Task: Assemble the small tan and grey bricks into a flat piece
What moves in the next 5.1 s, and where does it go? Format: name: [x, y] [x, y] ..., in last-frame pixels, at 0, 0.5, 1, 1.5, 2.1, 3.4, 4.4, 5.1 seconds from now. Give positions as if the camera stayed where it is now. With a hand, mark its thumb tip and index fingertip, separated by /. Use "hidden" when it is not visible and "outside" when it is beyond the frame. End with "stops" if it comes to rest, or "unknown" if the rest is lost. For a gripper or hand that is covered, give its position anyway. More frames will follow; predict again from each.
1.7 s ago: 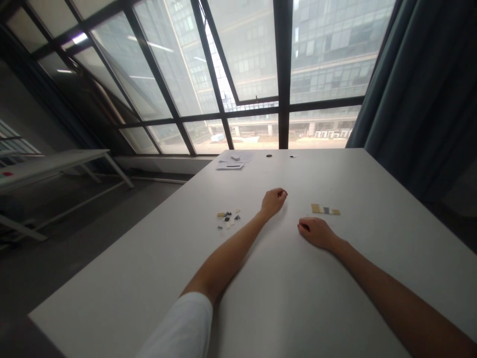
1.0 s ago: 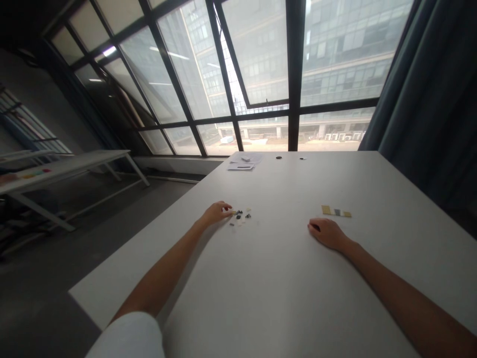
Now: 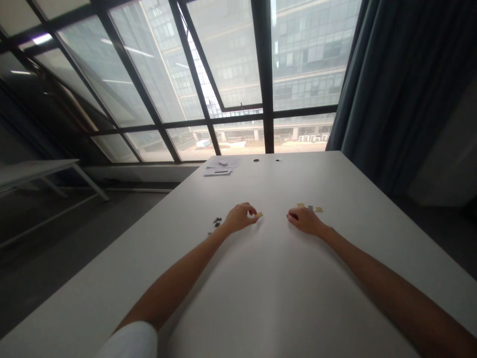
small tan brick: [260, 215] [294, 220] [299, 222] [301, 217] stops
left hand: [258, 217]/[256, 216] [295, 222]/[291, 222] [296, 227]/[295, 224] [299, 221]/[297, 220] stops
right hand: [289, 216]/[293, 223] [305, 225]/[304, 226] [302, 226]/[303, 226] [305, 221]/[303, 220] stops

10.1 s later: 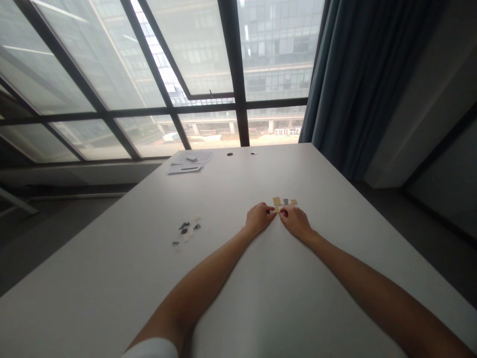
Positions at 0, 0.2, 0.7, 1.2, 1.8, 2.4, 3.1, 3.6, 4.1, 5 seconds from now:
left hand: [275, 213]/[274, 210] [275, 213]/[274, 210] [275, 214]/[274, 210] [260, 206]/[262, 210] stops
right hand: [282, 213]/[282, 215] [282, 213]/[282, 214] [282, 213]/[281, 215] [279, 225]/[276, 230] [275, 229]/[276, 234] stops

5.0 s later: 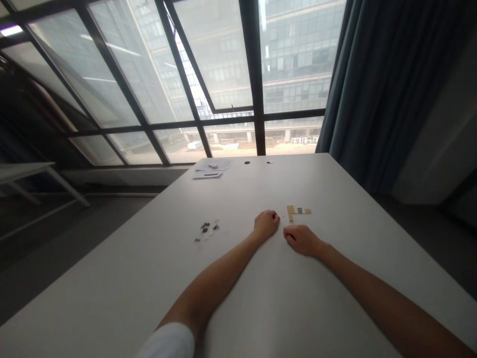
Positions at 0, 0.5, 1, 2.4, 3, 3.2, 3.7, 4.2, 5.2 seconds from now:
small grey brick: [205, 225] [205, 225] [205, 226] [285, 223] [288, 221] [288, 221] [288, 222] [297, 216] [295, 219]
left hand: [275, 216]/[276, 219] [245, 207]/[247, 209] [204, 226]/[202, 227] [281, 225]/[283, 224] [283, 223]/[286, 219] [282, 220]/[283, 218] [283, 221]/[283, 220] [279, 219]/[282, 215] [284, 224]/[287, 222]
right hand: [288, 235]/[288, 242] [289, 237]/[289, 242] [289, 236]/[290, 242] [294, 222]/[290, 219] [292, 224]/[291, 225] [293, 224]/[292, 225] [293, 224]/[292, 225] [300, 217]/[300, 220] [297, 222]/[297, 223]

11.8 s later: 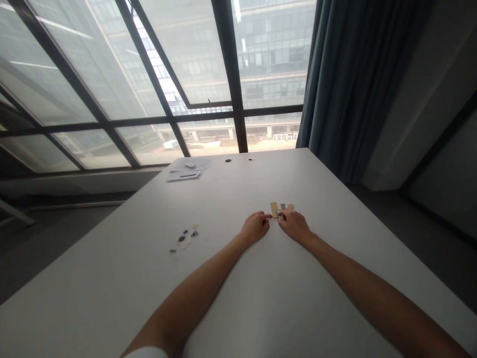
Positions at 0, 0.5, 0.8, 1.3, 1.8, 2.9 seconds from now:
left hand: [266, 222]/[273, 217] [255, 210]/[255, 214] [256, 214]/[254, 219] stops
right hand: [280, 218]/[279, 218] [275, 226]/[279, 232] [270, 240]/[276, 245] stops

